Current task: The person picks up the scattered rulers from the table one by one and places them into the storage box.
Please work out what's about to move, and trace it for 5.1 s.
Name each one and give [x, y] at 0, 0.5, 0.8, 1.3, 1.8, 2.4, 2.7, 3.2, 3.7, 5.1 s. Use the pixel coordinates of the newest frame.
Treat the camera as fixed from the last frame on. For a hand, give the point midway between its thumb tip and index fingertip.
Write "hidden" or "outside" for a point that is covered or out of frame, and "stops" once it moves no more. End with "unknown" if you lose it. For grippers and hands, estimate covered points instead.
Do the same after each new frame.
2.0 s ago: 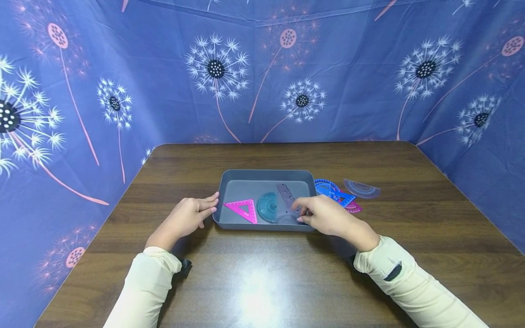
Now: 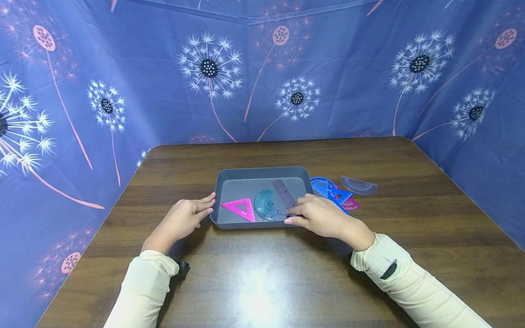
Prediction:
narrow blue set square: [339, 196] [339, 196] [339, 196] [339, 196] [338, 195] [338, 194] [339, 194] [340, 194] [341, 193] [327, 168]
right hand: [292, 223] [298, 211] [318, 186] [341, 183] [345, 196] [347, 198] [349, 200] [351, 200] [355, 192] [346, 166]

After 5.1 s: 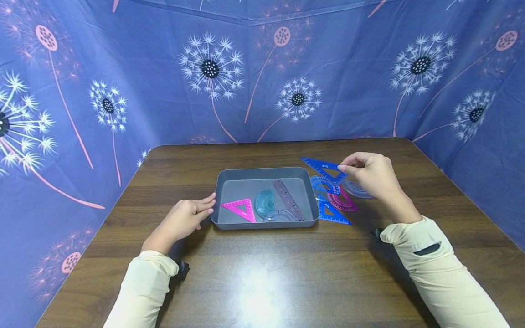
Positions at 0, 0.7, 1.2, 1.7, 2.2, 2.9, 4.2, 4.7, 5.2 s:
narrow blue set square: [327, 169] [300, 199] [296, 211] [291, 212] stops
right hand: [346, 167] [315, 193] [309, 205] [304, 210] [304, 210] [304, 205] [326, 196] [329, 201] [330, 197]

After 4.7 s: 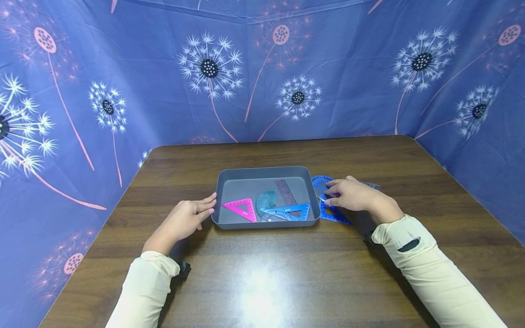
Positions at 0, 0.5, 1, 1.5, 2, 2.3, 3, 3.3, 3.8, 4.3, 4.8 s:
translucent bluish protractor: [322, 192] [326, 194] [330, 195] [330, 195] [332, 194] [334, 194] [339, 194] [340, 188] [325, 177] [303, 196] [297, 203]
right hand: [330, 200] [331, 196] [335, 199] [335, 198] [336, 196] [339, 192] [344, 183] [346, 174] [336, 162] [316, 178] [305, 193]

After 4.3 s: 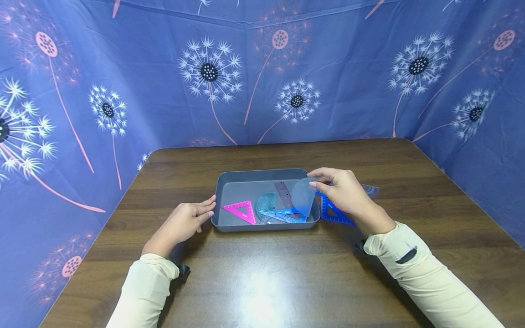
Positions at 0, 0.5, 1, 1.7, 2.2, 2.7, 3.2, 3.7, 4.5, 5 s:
translucent bluish protractor: [303, 198] [296, 205] [283, 214] stops
blue protractor: [327, 190] [327, 190] [327, 190] [327, 190] [327, 190] [327, 190] [330, 191] [331, 191] [332, 193] [336, 197]
right hand: [315, 181] [304, 195] [300, 219] [299, 220] [305, 201] [326, 182] [337, 188] [338, 193] [339, 195] [342, 198]

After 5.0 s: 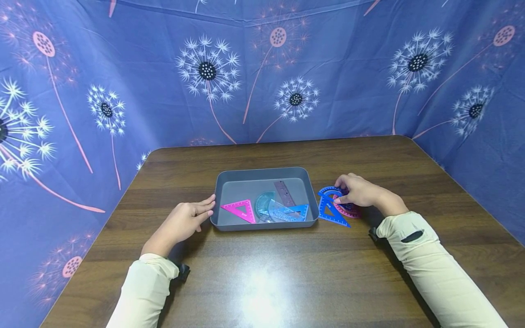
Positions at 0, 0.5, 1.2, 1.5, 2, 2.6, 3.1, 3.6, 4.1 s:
blue protractor: [334, 195] [335, 195] [344, 202] [353, 201] [343, 180] [315, 187] [302, 201] [298, 206] [295, 207]
right hand: [341, 196] [342, 196] [352, 196] [358, 191] [356, 171] [328, 178] [316, 196] [306, 204] [301, 210]

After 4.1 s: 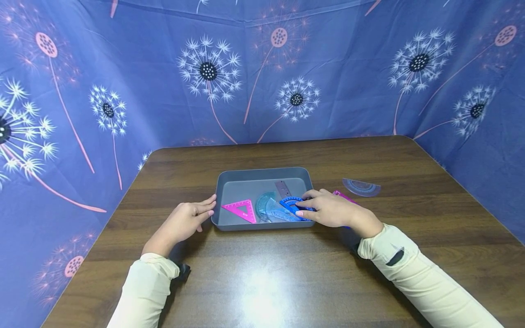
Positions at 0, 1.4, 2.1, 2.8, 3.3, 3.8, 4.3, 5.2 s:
right hand: [302, 210] [317, 185] [350, 170] [366, 189] [368, 189] [368, 191] [368, 191] [368, 182]

